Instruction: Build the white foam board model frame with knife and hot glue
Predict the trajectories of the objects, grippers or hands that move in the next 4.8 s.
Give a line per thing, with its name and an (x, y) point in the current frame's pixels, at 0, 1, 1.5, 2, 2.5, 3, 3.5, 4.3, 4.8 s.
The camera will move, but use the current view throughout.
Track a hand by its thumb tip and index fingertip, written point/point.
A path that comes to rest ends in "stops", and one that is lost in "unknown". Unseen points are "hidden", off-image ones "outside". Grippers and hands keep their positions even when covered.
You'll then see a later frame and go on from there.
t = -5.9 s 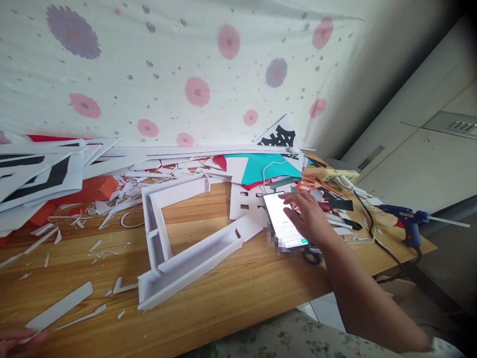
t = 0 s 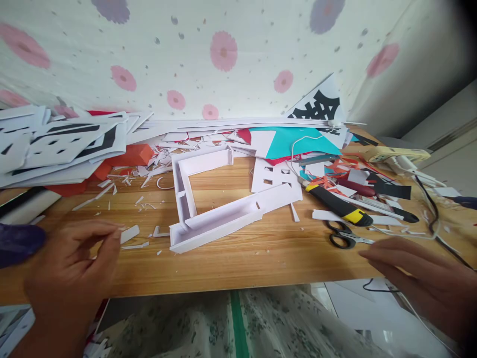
white foam board model frame: (209, 204) (209, 204) (209, 204) (209, 204) (197, 193) (196, 195) (195, 196) (196, 188) (199, 196)
rectangular white foam panel: (279, 197) (272, 200) hidden hidden (274, 186) (269, 194) (267, 197) (294, 209) (277, 231)
right hand: (367, 256)/(348, 251) (272, 206)/(260, 191) unknown

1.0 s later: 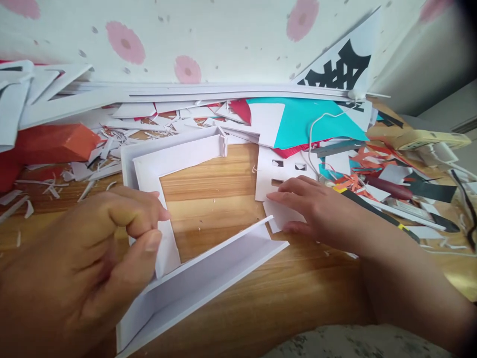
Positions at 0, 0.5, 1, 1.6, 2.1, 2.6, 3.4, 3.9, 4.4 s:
white foam board model frame: (175, 239) (175, 239) (175, 239) (169, 220) (167, 221) (166, 222) (161, 221) (169, 235) (168, 225)
rectangular white foam panel: (283, 211) hidden hidden (310, 217) (297, 226) (294, 232) (339, 251) (302, 273) (299, 270)

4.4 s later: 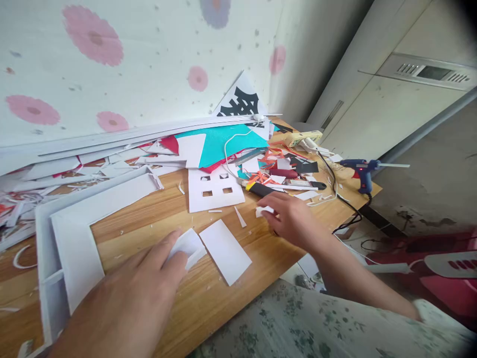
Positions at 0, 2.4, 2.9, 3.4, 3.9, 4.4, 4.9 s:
white foam board model frame: (97, 264) (95, 282) (95, 282) (95, 282) (85, 275) (73, 279) (73, 280)
rectangular white foam panel: (225, 252) (225, 252) (225, 252) (225, 252) (225, 252) (220, 259) (212, 257)
long white foam strip: hidden hidden (223, 173) (202, 181) (200, 187) stops
left hand: (158, 276)/(183, 258) outside outside outside (180, 275)/(185, 249) (173, 295)/(169, 289) (171, 266)/(182, 235)

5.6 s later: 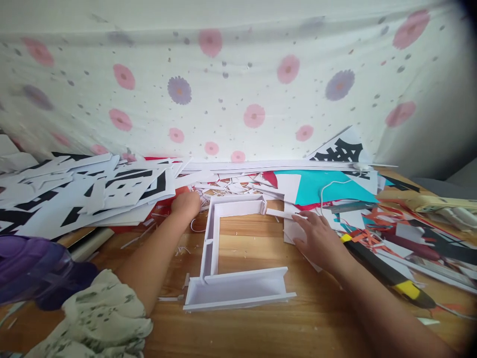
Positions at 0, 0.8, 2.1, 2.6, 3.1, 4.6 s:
rectangular white foam panel: (307, 244) hidden (302, 238) (302, 238) (305, 239) (316, 329)
small white foam rectangle: hidden (243, 224) (297, 289) (295, 290) (253, 226) (253, 226)
right hand: (298, 237)/(292, 217) (295, 242)/(283, 215) (304, 297)/(288, 282) (306, 296)/(294, 289) (303, 247)/(303, 223) (311, 326)/(292, 287)

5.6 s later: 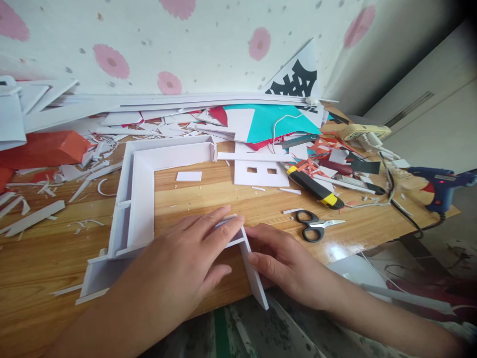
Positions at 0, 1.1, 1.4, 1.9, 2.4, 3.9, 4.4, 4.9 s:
white foam board model frame: (149, 219) (147, 219) (146, 221) (147, 222) (146, 221) (159, 210) (155, 210) (150, 212)
rectangular white foam panel: (253, 266) (252, 265) (254, 265) (254, 266) (254, 266) (249, 256) stops
long white foam strip: (255, 156) (255, 156) (247, 174) (247, 179) stops
yellow and black utility knife: (314, 187) (321, 187) (331, 191) (294, 226) (289, 228) (357, 274) (350, 273) (342, 267)
white charging cable: (274, 134) (274, 134) (275, 153) (268, 162) stops
left hand: (219, 256)/(240, 221) (212, 250)/(238, 224) (212, 251)/(239, 223) (212, 252)/(240, 223) (212, 252)/(241, 222) (217, 245)/(238, 218) (219, 246)/(235, 216) (213, 250)/(235, 214)
right hand: (245, 257)/(228, 237) (312, 188)/(301, 178) (315, 194)/(311, 188) (280, 231)/(279, 224) (273, 230)/(279, 229) (355, 276)/(359, 252) (349, 277)/(360, 254) (339, 269)/(352, 249)

